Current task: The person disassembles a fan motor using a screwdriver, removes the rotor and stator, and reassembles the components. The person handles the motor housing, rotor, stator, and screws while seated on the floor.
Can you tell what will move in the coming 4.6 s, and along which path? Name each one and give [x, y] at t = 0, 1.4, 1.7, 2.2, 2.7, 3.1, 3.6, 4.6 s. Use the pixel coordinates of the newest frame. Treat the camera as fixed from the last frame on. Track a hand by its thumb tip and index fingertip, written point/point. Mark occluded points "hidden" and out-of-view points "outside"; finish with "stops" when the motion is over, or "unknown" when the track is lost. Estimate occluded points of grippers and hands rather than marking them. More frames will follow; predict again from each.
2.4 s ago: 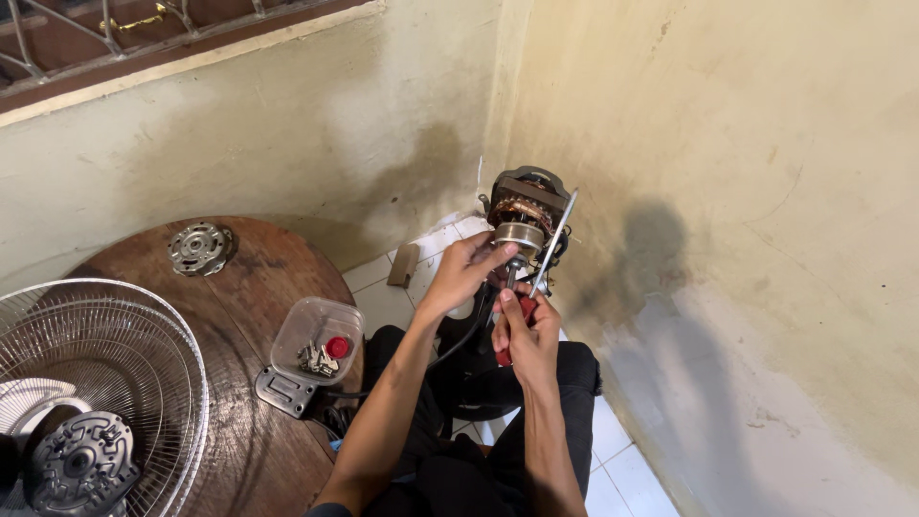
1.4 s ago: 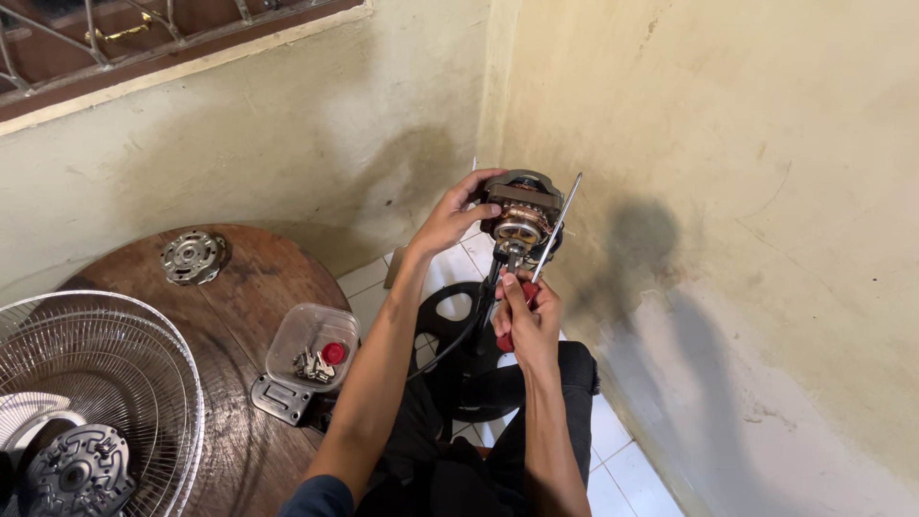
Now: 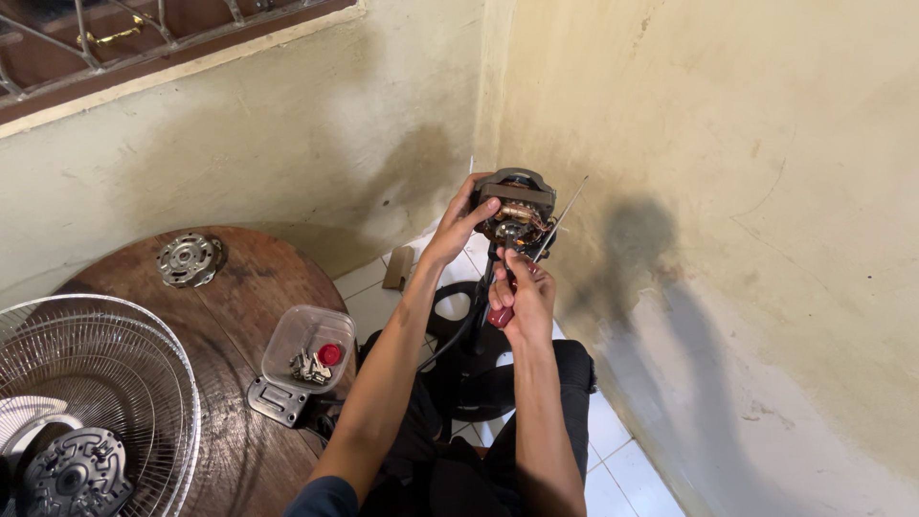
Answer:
red-handled screwdriver: [538, 256] [535, 238] [539, 241] [578, 247] [499, 265] [433, 308] [428, 306] [559, 277]
left hand: [495, 200]/[498, 179] [492, 201]/[494, 186] [495, 199]/[497, 181] [487, 192]/[477, 160] [498, 271]/[507, 268] [391, 252]/[402, 243] [402, 278]/[408, 269] [541, 202]/[539, 166]
right hand: [513, 253]/[500, 256] [505, 241]/[504, 250] [510, 240]/[503, 251] [555, 248]/[550, 245] [466, 303]/[463, 304] [441, 342]/[438, 326] [441, 343]/[435, 329] [548, 292]/[534, 287]

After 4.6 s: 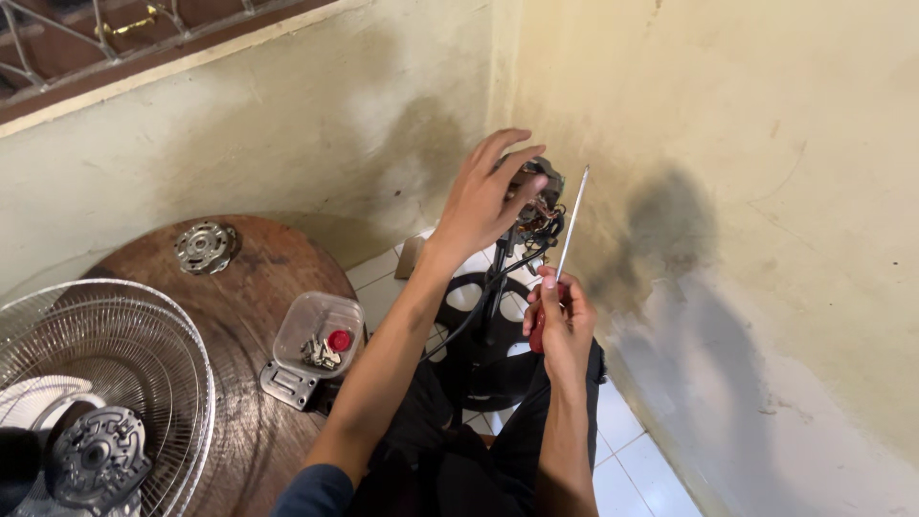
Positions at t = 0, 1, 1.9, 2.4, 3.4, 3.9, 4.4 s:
red-handled screwdriver: [561, 263] [573, 256] [555, 286] [555, 247] [608, 260] [568, 175] [572, 181]
left hand: [541, 185]/[538, 149] [547, 176]/[551, 171] [544, 150]/[538, 150] [543, 165]/[541, 161] [535, 154]/[532, 151] [521, 210]/[504, 154] [520, 214]/[502, 162]
right hand: [549, 277]/[536, 272] [549, 276]/[549, 269] [548, 296]/[538, 290] [567, 247]/[537, 244] [570, 282]/[581, 278] [535, 205]/[556, 170] [533, 208]/[556, 175]

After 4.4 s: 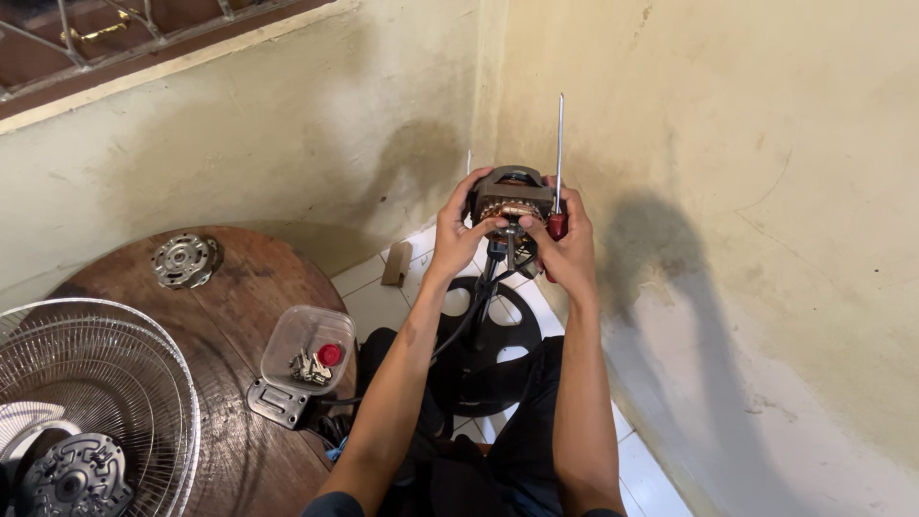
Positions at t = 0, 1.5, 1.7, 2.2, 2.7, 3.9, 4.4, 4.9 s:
red-handled screwdriver: [559, 188] [555, 205] [556, 209] [556, 204] [603, 225] [221, 246] [238, 236] [237, 247]
round metal motor end cover: [185, 260] [185, 260] [185, 260] [185, 260] [185, 260] [185, 260] [204, 270] [221, 278]
left hand: [508, 221]/[488, 169] [478, 214]/[463, 176] [477, 212]/[462, 175] [480, 212]/[467, 173] [426, 230]/[430, 256] [214, 267]/[172, 264] [204, 278]/[172, 291] [210, 281]/[186, 295]
right hand: [521, 216]/[543, 182] [522, 221]/[543, 189] [524, 223]/[545, 195] [525, 224]/[547, 195] [568, 232]/[588, 212] [221, 267]/[225, 263] [229, 265]/[238, 249] [230, 277]/[250, 272]

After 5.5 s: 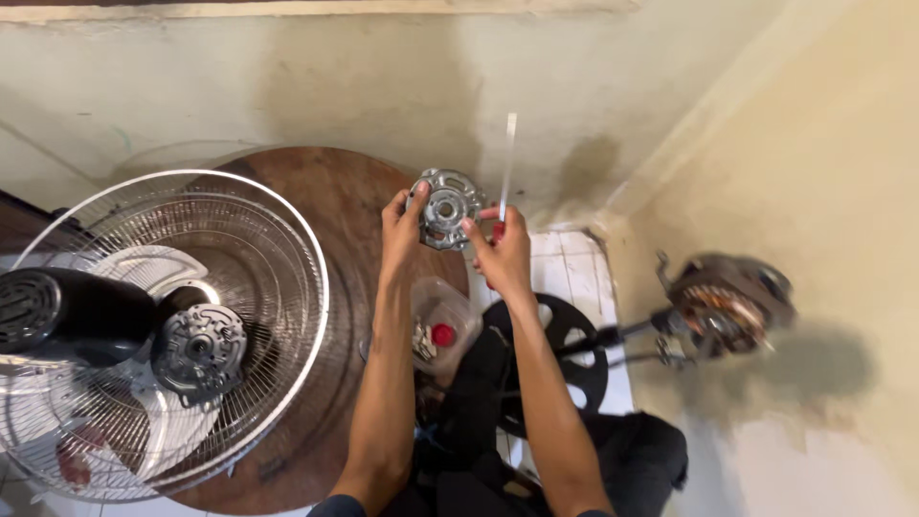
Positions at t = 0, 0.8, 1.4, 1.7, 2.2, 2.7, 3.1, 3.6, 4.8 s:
red-handled screwdriver: [504, 198] outside outside outside [856, 502] [825, 458] [823, 451] [818, 449] [830, 413]
round metal motor end cover: [447, 208] [805, 495] [770, 472] [775, 461] [773, 476] [729, 413] [727, 407] [729, 397] [761, 364]
left hand: [422, 186]/[428, 200] [745, 467]/[760, 439] [749, 434]/[744, 422] [739, 450]/[745, 418] [718, 481]/[727, 457] [690, 399]/[700, 370] [690, 394]/[699, 364] [686, 382]/[695, 351] [721, 343]/[737, 318]
right hand: [467, 223]/[485, 219] outside outside/[802, 513] [808, 516]/[810, 501] [795, 492]/[804, 471] [749, 448]/[769, 435] [753, 441]/[773, 428] [751, 432]/[773, 421] [781, 401]/[798, 392]

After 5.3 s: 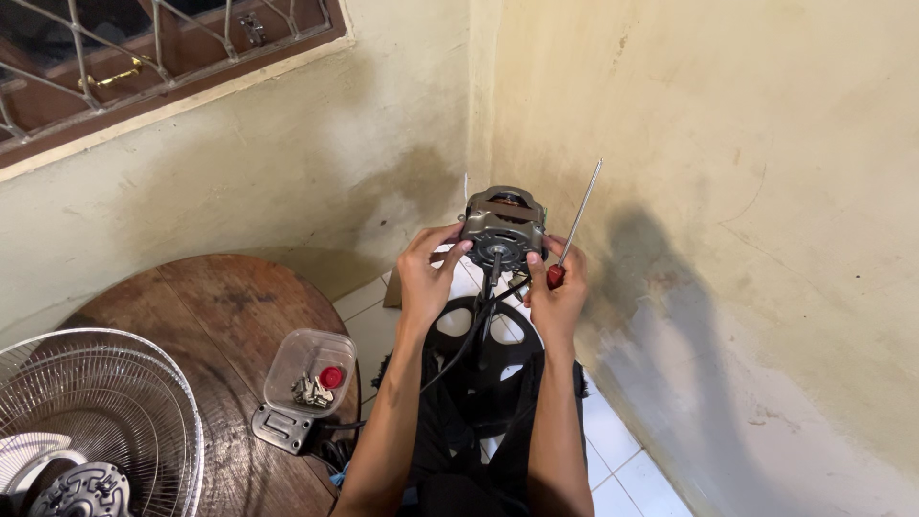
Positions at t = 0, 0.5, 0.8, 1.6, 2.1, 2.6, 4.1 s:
red-handled screwdriver: [566, 248] [569, 245] [569, 246] [567, 289] [574, 265] [572, 249] [563, 243]
round metal motor end cover: [501, 244] [501, 244] [501, 242] [489, 295] [500, 261] [500, 247] [501, 240]
left hand: [467, 242]/[461, 221] [467, 244]/[459, 225] [467, 244]/[460, 226] [449, 303]/[448, 285] [461, 260]/[458, 244] [465, 244]/[460, 227] [468, 239]/[465, 212]
right hand: [532, 254]/[544, 242] [533, 254]/[541, 243] [534, 253]/[542, 250] [528, 309]/[538, 295] [532, 275]/[541, 266] [531, 257]/[540, 250] [531, 249]/[541, 233]

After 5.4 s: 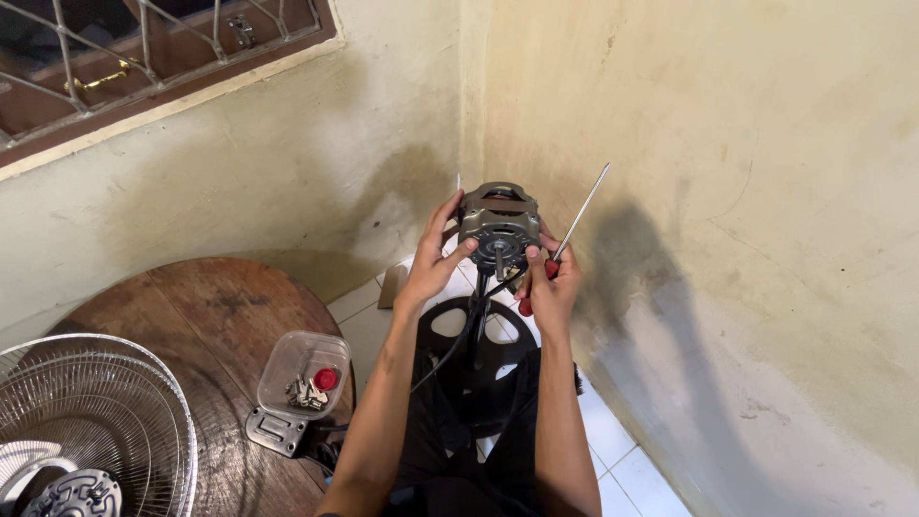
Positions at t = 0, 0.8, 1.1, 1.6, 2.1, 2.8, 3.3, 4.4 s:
red-handled screwdriver: [561, 246] [555, 222] [549, 211] [559, 227] [563, 267] [530, 264] stops
metal rotor with shaft: [538, 233] [538, 233] [538, 233] [536, 235] [509, 257] [504, 254] stops
round metal motor end cover: [500, 238] [517, 232] [521, 225] [513, 229] [500, 235] stops
left hand: [478, 242]/[461, 192] [526, 268]/[463, 227] [506, 263]/[467, 227] [502, 273]/[458, 228] [481, 253]/[450, 205] [482, 253]/[460, 199] [480, 250]/[459, 199] [487, 245]/[461, 195]
right hand: [531, 248]/[534, 240] [533, 217]/[529, 220] [527, 223]/[524, 218] [528, 231]/[532, 222] [542, 265]/[534, 259] [511, 253]/[497, 263] [502, 253]/[492, 266] [498, 256]/[490, 271]

